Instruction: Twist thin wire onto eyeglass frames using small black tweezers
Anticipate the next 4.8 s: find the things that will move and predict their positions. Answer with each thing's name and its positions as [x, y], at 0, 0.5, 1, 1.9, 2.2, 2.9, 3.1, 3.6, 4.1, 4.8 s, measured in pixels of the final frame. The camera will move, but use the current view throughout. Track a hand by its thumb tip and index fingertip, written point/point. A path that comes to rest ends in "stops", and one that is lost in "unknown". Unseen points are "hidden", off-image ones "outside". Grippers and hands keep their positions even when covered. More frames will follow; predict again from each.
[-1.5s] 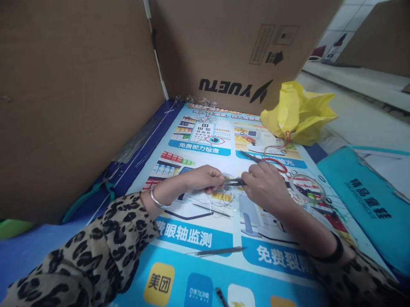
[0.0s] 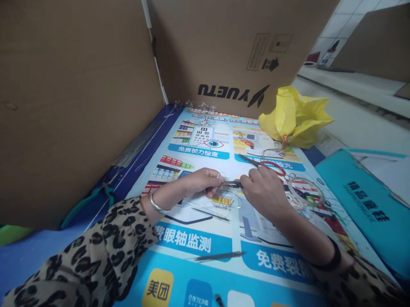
small black pliers: [236, 184] [239, 181] [239, 181] [246, 175] [240, 180] [239, 180] [239, 180] [239, 181] stops
thin silver wire frame: [222, 192] [224, 191] [225, 191] [225, 189] [225, 184] [225, 187] [226, 187] [226, 188] stops

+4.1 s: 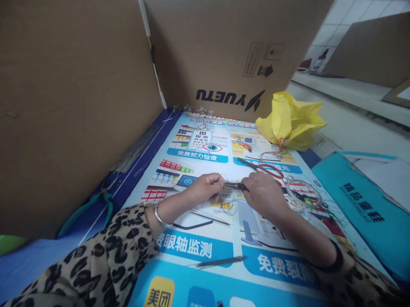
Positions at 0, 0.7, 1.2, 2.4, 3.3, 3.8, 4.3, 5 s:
small black pliers: [239, 186] [239, 188] [240, 187] [239, 188] [248, 180] [245, 181] stops
left hand: [223, 188]/[222, 189] [224, 189]/[223, 191] [225, 188]/[222, 190] [223, 189]/[222, 192] [223, 180]/[219, 185] [224, 181]/[219, 185] [220, 180]/[219, 184] [230, 187]/[229, 184]
right hand: [245, 187]/[246, 187] [243, 188]/[245, 189] [244, 188]/[246, 189] [246, 190]/[247, 191] [251, 180]/[254, 181] [249, 182]/[251, 182] [255, 183]/[255, 185] [251, 182]/[253, 186]

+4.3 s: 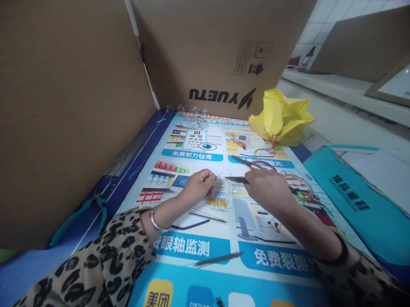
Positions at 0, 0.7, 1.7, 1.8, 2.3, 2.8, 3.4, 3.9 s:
small black pliers: [240, 179] [238, 179] [235, 181] [235, 181] [235, 181] [234, 184] stops
left hand: [215, 178]/[214, 183] [224, 185]/[223, 182] [223, 187]/[222, 189] [223, 186]/[222, 189] [224, 185]/[222, 190] [221, 186]/[219, 189] stops
right hand: [249, 180]/[250, 182] [245, 179]/[247, 183] [242, 181]/[245, 183] stops

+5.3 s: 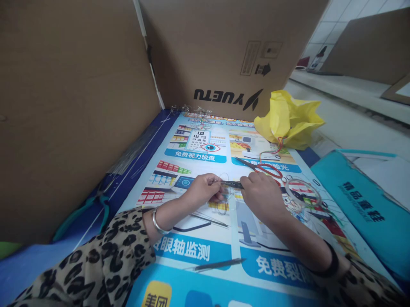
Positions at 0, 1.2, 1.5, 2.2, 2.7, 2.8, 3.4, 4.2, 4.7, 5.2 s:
small black pliers: [236, 184] [236, 184] [235, 182] [234, 184] [237, 185] [238, 185] [238, 184] [237, 184] [243, 181] [227, 194]
thin silver wire frame: [222, 190] [224, 188] [224, 187] [224, 185] [225, 189] [225, 190] [225, 190] [225, 190] [218, 183] [214, 180]
left hand: [221, 186]/[222, 186] [222, 183]/[223, 184] [222, 183]/[223, 184] [221, 183]/[222, 184] [225, 184]/[224, 186] [226, 184]/[223, 186] [228, 184]/[223, 186] [226, 185]/[224, 187] [210, 170]/[211, 169] [207, 169]/[207, 166]
right hand: [245, 185]/[245, 186] [246, 186]/[243, 186] [247, 184]/[245, 183] [247, 188]/[244, 188] [251, 188]/[248, 188] [252, 187]/[249, 188] [249, 186]/[248, 186] [247, 186]/[245, 186] [246, 183]/[241, 177] [239, 191]/[236, 192]

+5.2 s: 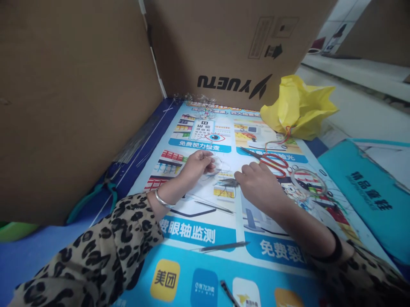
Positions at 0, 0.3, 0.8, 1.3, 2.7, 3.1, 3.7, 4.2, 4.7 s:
small black pliers: [232, 182] [230, 184] [229, 185] [235, 177] [238, 169] [240, 166] [236, 169] [235, 170] [239, 168]
thin silver wire frame: [219, 169] [220, 170] [219, 169] [220, 173] [224, 175] [228, 178] [224, 175] [224, 177] [229, 176]
left hand: [213, 159]/[213, 155] [215, 160]/[215, 157] [210, 160]/[212, 155] [213, 158]/[217, 154] [219, 160]/[223, 159] [226, 171]/[230, 171] [217, 157]/[220, 160] [221, 163]/[224, 165] [224, 169]/[230, 165]
right hand: [244, 180]/[241, 181] [241, 181]/[238, 182] [243, 182]/[240, 184] [248, 175]/[244, 178] [231, 175]/[231, 180] [232, 171]/[235, 180] [229, 176]/[232, 183] [228, 175]/[232, 184] [235, 172]/[236, 179]

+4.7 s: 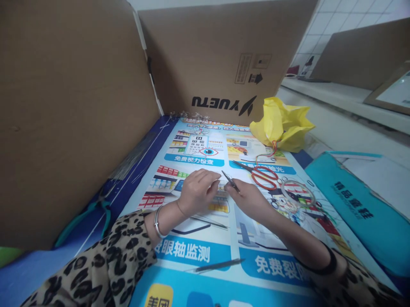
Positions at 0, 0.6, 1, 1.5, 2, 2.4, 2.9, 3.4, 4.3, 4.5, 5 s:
thin silver wire frame: [221, 190] [221, 191] [221, 188] [211, 186] [212, 186] [213, 186] [216, 190] [216, 193] stops
left hand: [216, 183]/[221, 179] [217, 182]/[221, 184] [218, 183]/[218, 179] [197, 180]/[195, 177] [200, 176]/[197, 178] [201, 175]/[200, 177] [205, 174]/[203, 176] [209, 177]/[207, 179] [211, 181]/[211, 179] [213, 180]/[211, 182] [215, 184]/[213, 183]
right hand: [227, 186]/[229, 193] [227, 188]/[231, 194] [230, 185]/[233, 191] [230, 183]/[235, 187] [229, 184]/[234, 187] [229, 184]/[234, 186] [230, 186]/[233, 187] [233, 188]/[233, 187] stops

